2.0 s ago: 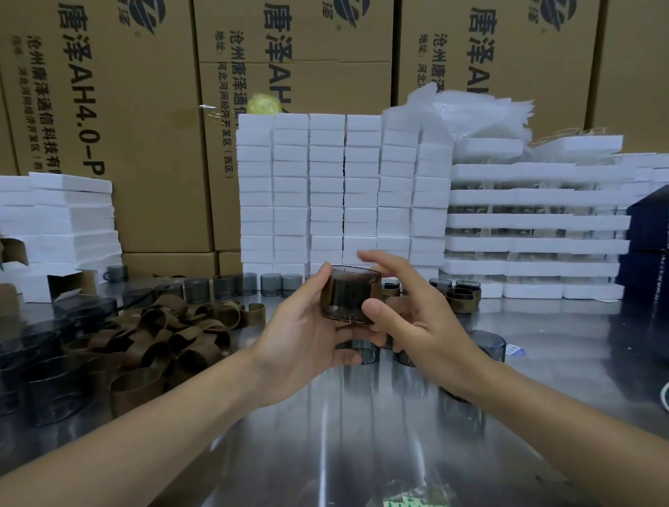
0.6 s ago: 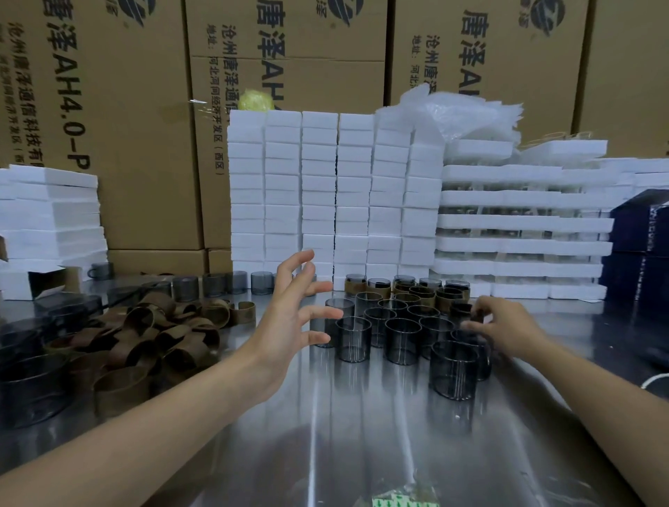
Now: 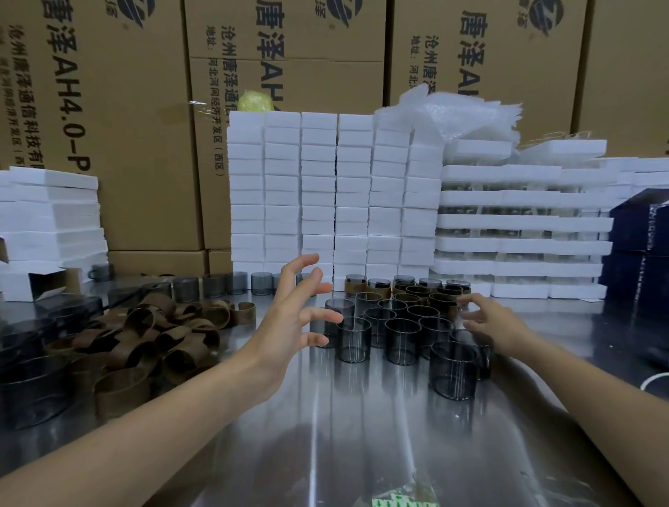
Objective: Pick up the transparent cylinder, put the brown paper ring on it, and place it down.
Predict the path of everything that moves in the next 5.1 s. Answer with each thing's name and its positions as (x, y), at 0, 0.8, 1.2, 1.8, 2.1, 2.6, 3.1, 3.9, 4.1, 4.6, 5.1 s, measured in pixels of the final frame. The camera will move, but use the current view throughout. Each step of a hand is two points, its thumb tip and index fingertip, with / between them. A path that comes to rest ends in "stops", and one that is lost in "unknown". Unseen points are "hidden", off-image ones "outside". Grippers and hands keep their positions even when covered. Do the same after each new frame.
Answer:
smoky glass cylinder with brown ring: (466, 317) (451, 310) (443, 307) stops
smoky transparent cylinder: (454, 369) (450, 369) (364, 382) (301, 276) (298, 266) (298, 270) (304, 254) (293, 257) (288, 258) (339, 289) (318, 290)
left hand: (317, 266)/(323, 253) (341, 303)/(353, 312) (383, 384)/(372, 323) (326, 297)/(305, 251) (319, 285)/(299, 238) (319, 288)/(300, 244) (305, 256)/(284, 239) (269, 237)/(325, 274) (267, 236)/(322, 274) (341, 282)/(342, 284) (347, 290)/(349, 288)
right hand: (464, 325)/(458, 306) (439, 350)/(449, 347) (359, 346)/(372, 353) (327, 343)/(329, 273) (317, 354)/(325, 268) (319, 358)/(325, 271) (327, 343)/(344, 255) (319, 369)/(310, 282) (316, 373)/(305, 288) (328, 326)/(353, 277) (347, 295)/(328, 296)

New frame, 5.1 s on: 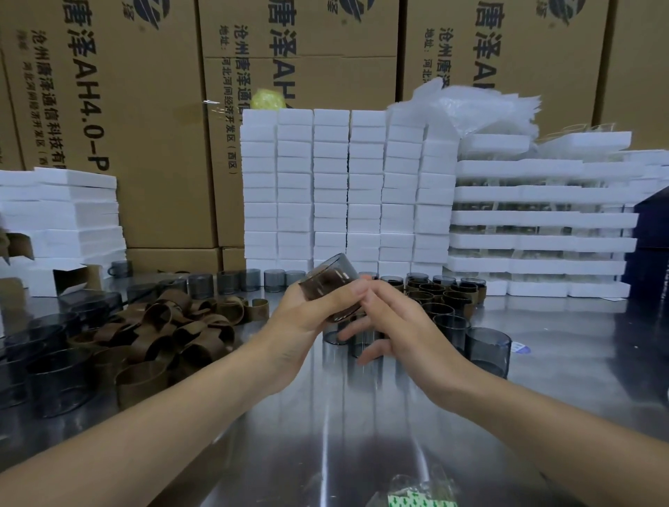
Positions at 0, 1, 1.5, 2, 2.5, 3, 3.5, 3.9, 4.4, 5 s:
smoky transparent cylinder: (332, 286) (364, 314) (382, 298) (392, 291) (390, 274) (386, 265) (373, 283) (386, 278) (384, 283) (391, 289)
brown paper ring: hidden hidden hidden (238, 309) (287, 295) (329, 313) (321, 301) (337, 298) (355, 298) (366, 301)
left hand: (362, 286)/(363, 284) (243, 326)/(245, 319) (226, 322)/(238, 317) (229, 317)/(237, 302) (280, 281)/(285, 270) (313, 306)/(331, 290) (325, 283)/(335, 296) (339, 294)/(348, 294) (353, 322)/(353, 272) (346, 296)/(351, 279)
right hand: (362, 290)/(342, 292) (368, 293)/(360, 314) (396, 268)/(364, 311) (408, 265)/(372, 305) (403, 259)/(376, 270) (401, 248)/(371, 267) (383, 264)/(360, 291) (395, 256)/(378, 287) (374, 278)/(377, 266) (353, 312)/(383, 276)

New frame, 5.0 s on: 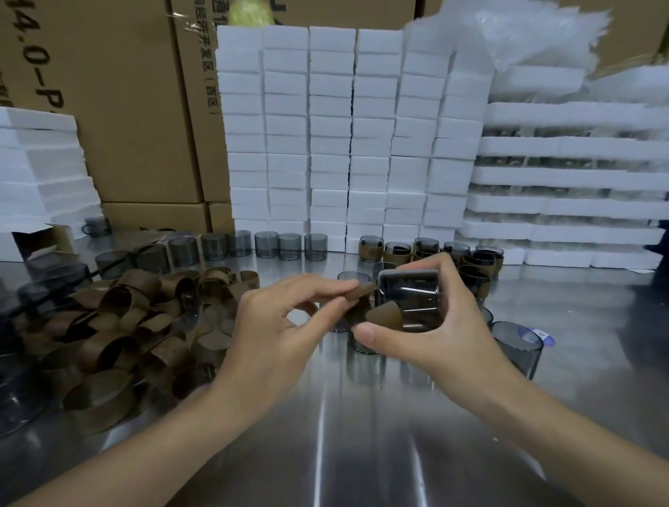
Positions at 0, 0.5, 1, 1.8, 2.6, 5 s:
smoky transparent cylinder: (408, 299) (412, 297) (402, 312) (382, 278) (397, 295) hidden
brown paper ring: (373, 310) (385, 305) (404, 327) (389, 286) (397, 298) hidden
left hand: (347, 300)/(354, 278) (351, 284)/(368, 271) (376, 322)/(384, 275) (334, 266)/(353, 247) (367, 303)/(378, 256) unknown
right hand: (357, 333)/(397, 276) (359, 318)/(389, 288) (367, 332)/(382, 281) (369, 310)/(388, 248) (433, 325)/(394, 268) unknown

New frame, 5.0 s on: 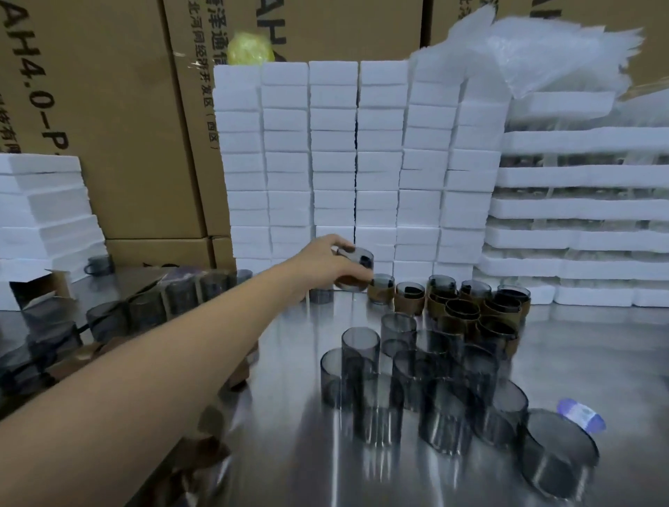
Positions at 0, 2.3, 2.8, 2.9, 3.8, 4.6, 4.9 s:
smoky transparent cylinder: (378, 410) (378, 410) (378, 410) (378, 410) (365, 317) (352, 314) (355, 307)

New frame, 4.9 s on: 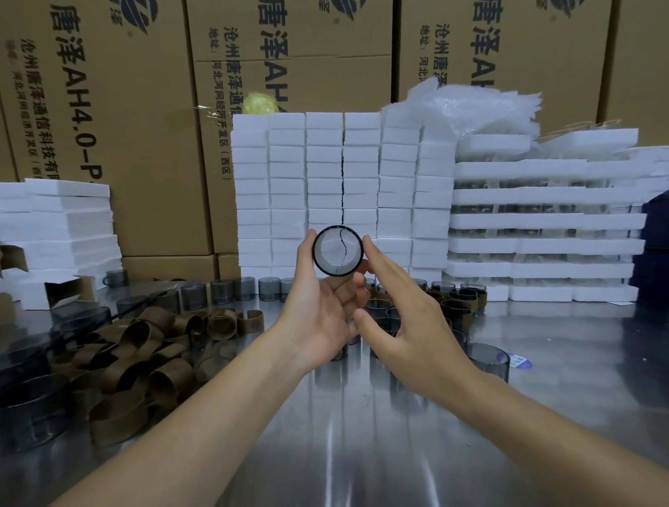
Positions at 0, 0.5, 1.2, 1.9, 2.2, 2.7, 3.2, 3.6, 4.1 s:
smoky transparent cylinder: (338, 251) (339, 244) (340, 244) (354, 260) (350, 265) (379, 277) (366, 280) (351, 283) (364, 285)
left hand: (322, 231)/(371, 269) (320, 223)/(372, 266) (323, 224)/(373, 266) (326, 231)/(377, 252) (320, 236)/(369, 251) (339, 241)/(386, 261) (337, 270)/(368, 279) (363, 277)/(382, 277) (332, 253)/(387, 280)
right hand: (358, 310)/(366, 237) (359, 310)/(371, 232) (359, 311)/(371, 233) (336, 319)/(341, 244) (333, 323)/(357, 239) (350, 331)/(340, 290) (362, 305)/(381, 239) (374, 315)/(331, 259) (360, 317)/(339, 259)

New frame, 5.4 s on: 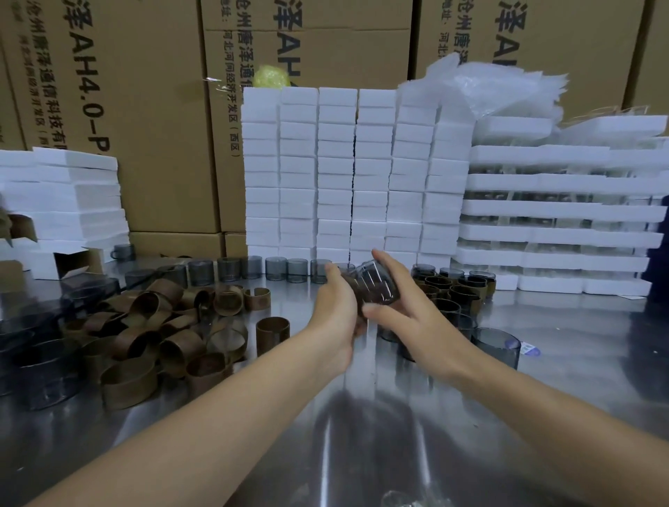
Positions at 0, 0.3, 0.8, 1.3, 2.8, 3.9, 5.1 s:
smoky transparent cylinder: (372, 284) (382, 295) (386, 294) (392, 285) (409, 274) (381, 299) (384, 263)
brown paper ring: (273, 336) (273, 336) (294, 342) (343, 328) (397, 288) (385, 314) (387, 269)
left hand: (335, 263)/(372, 281) (342, 285)/(327, 297) (307, 351)/(305, 321) (349, 338)/(368, 309) (390, 239)/(382, 258) (393, 262)/(396, 273) (351, 229)/(398, 251)
right hand: (365, 309)/(368, 248) (356, 310)/(367, 288) (367, 280)/(377, 290) (359, 297)/(387, 256) (363, 284)/(399, 252) (357, 325)/(372, 246) (370, 290)/(394, 222)

